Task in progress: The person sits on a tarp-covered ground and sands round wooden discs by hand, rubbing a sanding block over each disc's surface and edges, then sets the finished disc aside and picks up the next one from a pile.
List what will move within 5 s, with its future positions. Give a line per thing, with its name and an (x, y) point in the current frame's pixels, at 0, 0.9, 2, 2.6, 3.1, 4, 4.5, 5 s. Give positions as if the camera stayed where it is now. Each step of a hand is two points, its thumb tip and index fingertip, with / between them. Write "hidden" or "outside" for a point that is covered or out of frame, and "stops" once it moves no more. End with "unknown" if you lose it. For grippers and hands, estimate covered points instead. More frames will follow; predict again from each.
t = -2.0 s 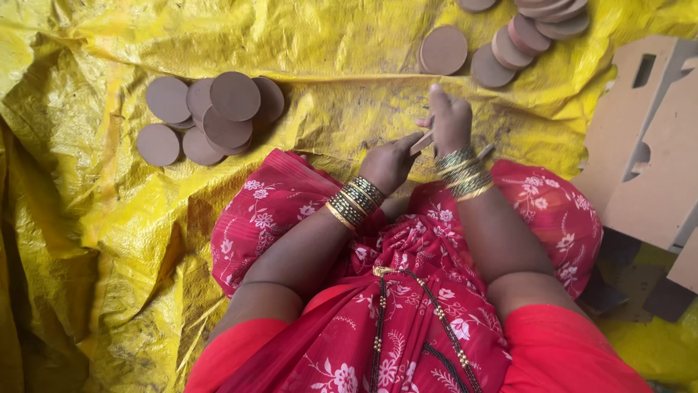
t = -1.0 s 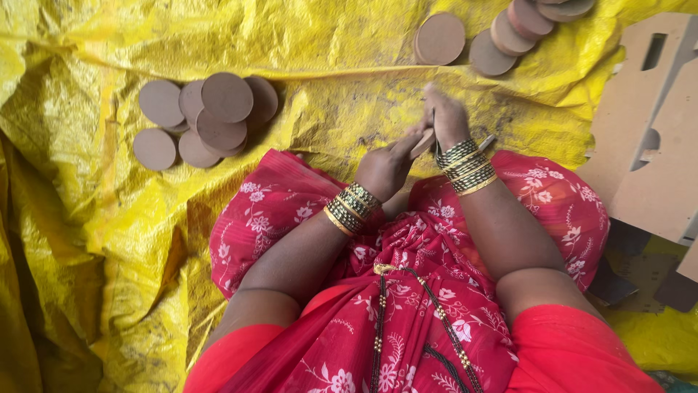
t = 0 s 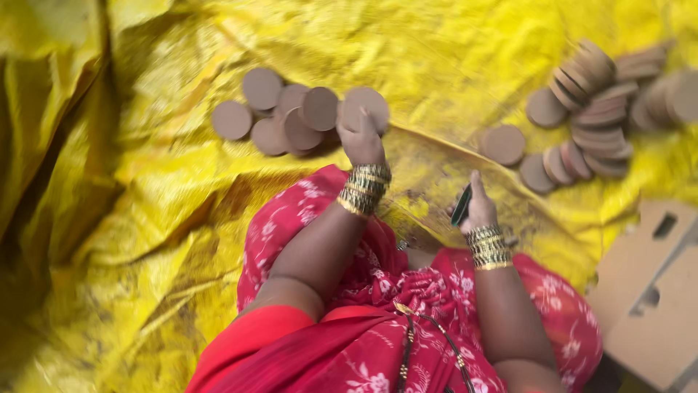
round brown wooden disc: (364, 111) (328, 84) stops
round brown wooden disc: (504, 144) (504, 140) (446, 165) (444, 176) (455, 174) (452, 186) (424, 156) (429, 146)
dark sandpaper piece with green backing: (461, 205) (491, 153) (473, 176) (473, 169) (500, 174) (493, 165) (475, 189) (433, 258)
left hand: (367, 106)/(352, 101) (424, 128)/(417, 116) (457, 182)/(455, 150) (452, 194)/(458, 177) (453, 192)/(462, 165) (455, 172)/(461, 171) (410, 132)/(413, 152) (406, 125)/(420, 134)
right hand: (480, 173)/(467, 187) (493, 121)/(522, 110) (475, 183)/(470, 170) (480, 175)/(483, 161) (514, 169)/(515, 161) (503, 166)/(506, 158) (481, 190)/(481, 181) (450, 260)/(435, 257)

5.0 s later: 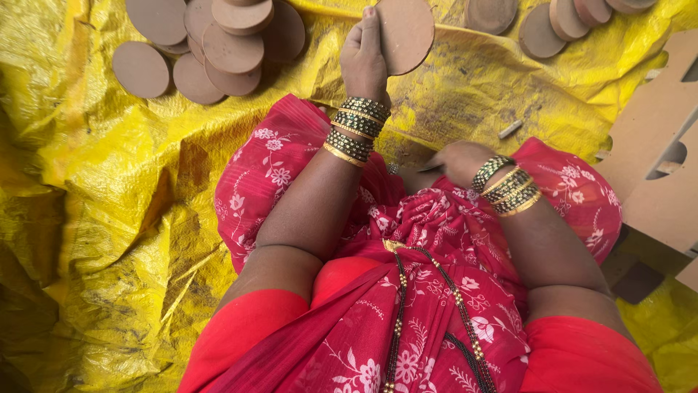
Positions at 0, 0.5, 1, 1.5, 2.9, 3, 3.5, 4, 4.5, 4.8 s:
round brown wooden disc: (401, 34) (414, 36) (435, 92) (414, 91) (425, 73) (441, 71) (448, 84) (438, 99) (441, 106) (440, 106)
dark sandpaper piece with green backing: (431, 166) (454, 130) (488, 77) (444, 105) (464, 79) (481, 65) (465, 62) (468, 62) (476, 75) (470, 73)
left hand: (365, 13)/(387, 20) (378, 13)/(397, 24) (431, 48)/(434, 78) (412, 42)/(411, 70) (412, 37)/(411, 52) (431, 57)/(432, 54) (453, 112)/(458, 63) (435, 130)/(440, 109) (440, 135)/(456, 88) (435, 130)/(457, 78)
right hand: (449, 164)/(433, 164) (487, 161)/(471, 162) (502, 52)/(497, 44) (449, 87)/(450, 78) (472, 60)/(471, 47) (496, 42)/(488, 33) (485, 44)/(478, 33) (453, 49)/(450, 36) (457, 64)/(457, 71) (451, 62)/(451, 71)

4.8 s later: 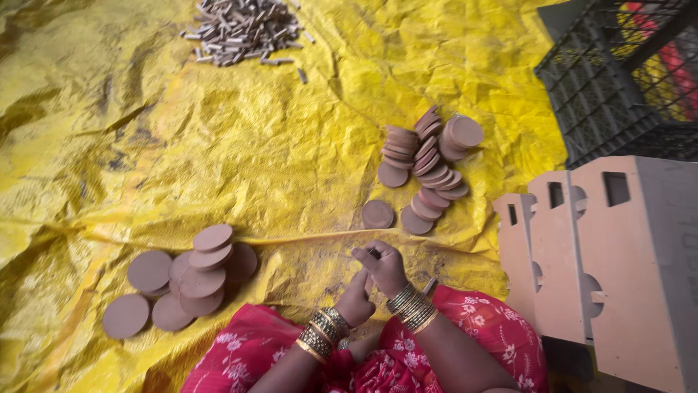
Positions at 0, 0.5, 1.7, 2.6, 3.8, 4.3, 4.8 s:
left hand: (371, 302)/(373, 261) (369, 292)/(376, 262) (375, 286)/(372, 281) (376, 287)/(374, 281) (380, 286)/(376, 274) (380, 291)/(379, 279) (378, 294)/(378, 284)
right hand: (356, 251)/(360, 257) (358, 253)/(356, 255) (355, 257)/(360, 250) (368, 246)/(369, 252) stops

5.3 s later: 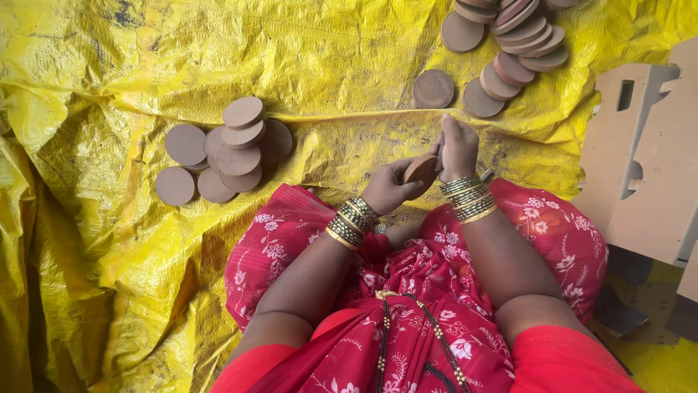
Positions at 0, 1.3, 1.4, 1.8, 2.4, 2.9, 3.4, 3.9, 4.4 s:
right hand: (446, 115)/(443, 133) (434, 117)/(430, 130) (438, 114)/(433, 129) (428, 122)/(429, 135) (414, 137)/(412, 142) (402, 144)/(407, 142) (438, 114)/(433, 126) (444, 110)/(439, 128) (436, 115)/(432, 130)

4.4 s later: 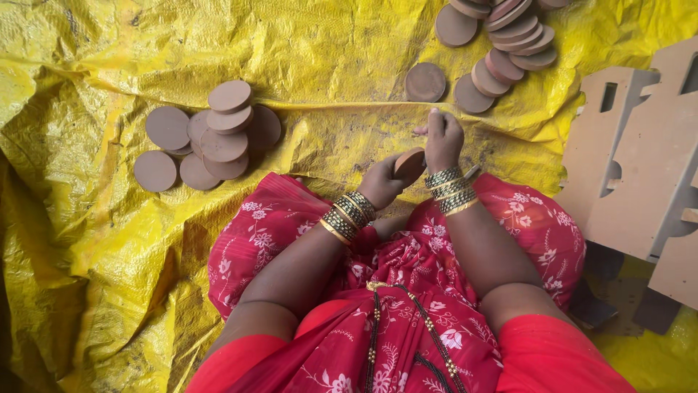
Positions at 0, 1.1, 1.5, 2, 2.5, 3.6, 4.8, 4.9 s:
round brown wooden disc: (409, 165) (404, 163) (398, 157) hidden hidden hidden (391, 142) (387, 140)
dark sandpaper piece with green backing: hidden (417, 161) hidden hidden hidden (416, 140) (443, 129) (427, 121)
left hand: (412, 179)/(414, 156) (410, 173)/(406, 147) (405, 172)/(402, 153) (375, 131)/(402, 122) (372, 122)/(399, 118) (396, 131)/(420, 126) (368, 115)/(396, 106) (361, 113)/(389, 106)
right hand: (428, 108)/(423, 123) (428, 122)/(421, 138) (422, 120)/(414, 130) (392, 141)/(403, 122) (378, 133)/(381, 107) (422, 145)/(431, 120) (440, 129)/(435, 125) (427, 128)/(424, 125)

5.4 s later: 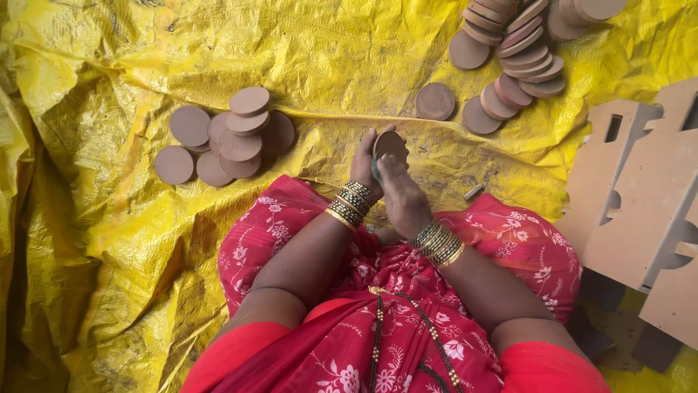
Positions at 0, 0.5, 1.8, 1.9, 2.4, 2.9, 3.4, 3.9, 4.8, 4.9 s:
round brown wooden disc: (389, 150) (391, 164) (396, 169) (395, 169) (394, 171) (396, 169) (390, 147) (375, 146) (384, 153) (381, 154)
dark sandpaper piece with green backing: (377, 168) (400, 145) (406, 145) (380, 166) (402, 148) (411, 148) (376, 165) (384, 167) (404, 154) (398, 167)
left hand: (371, 130)/(398, 125) (380, 134)/(403, 136) (383, 144)/(399, 149) (382, 143)/(401, 145) (382, 149)/(397, 150) (373, 141)/(403, 147) (369, 131)/(400, 136) (348, 126)/(378, 123) (363, 127)/(391, 129) (361, 125)/(392, 126)
right hand: (393, 175)/(390, 151) (403, 169)/(402, 143) (410, 166)/(406, 138) (404, 166)/(399, 141) (408, 169)/(402, 140) (416, 163)/(417, 137) (394, 175)/(385, 148) (403, 181)/(393, 153) (414, 175)/(407, 148) (415, 177)/(405, 151)

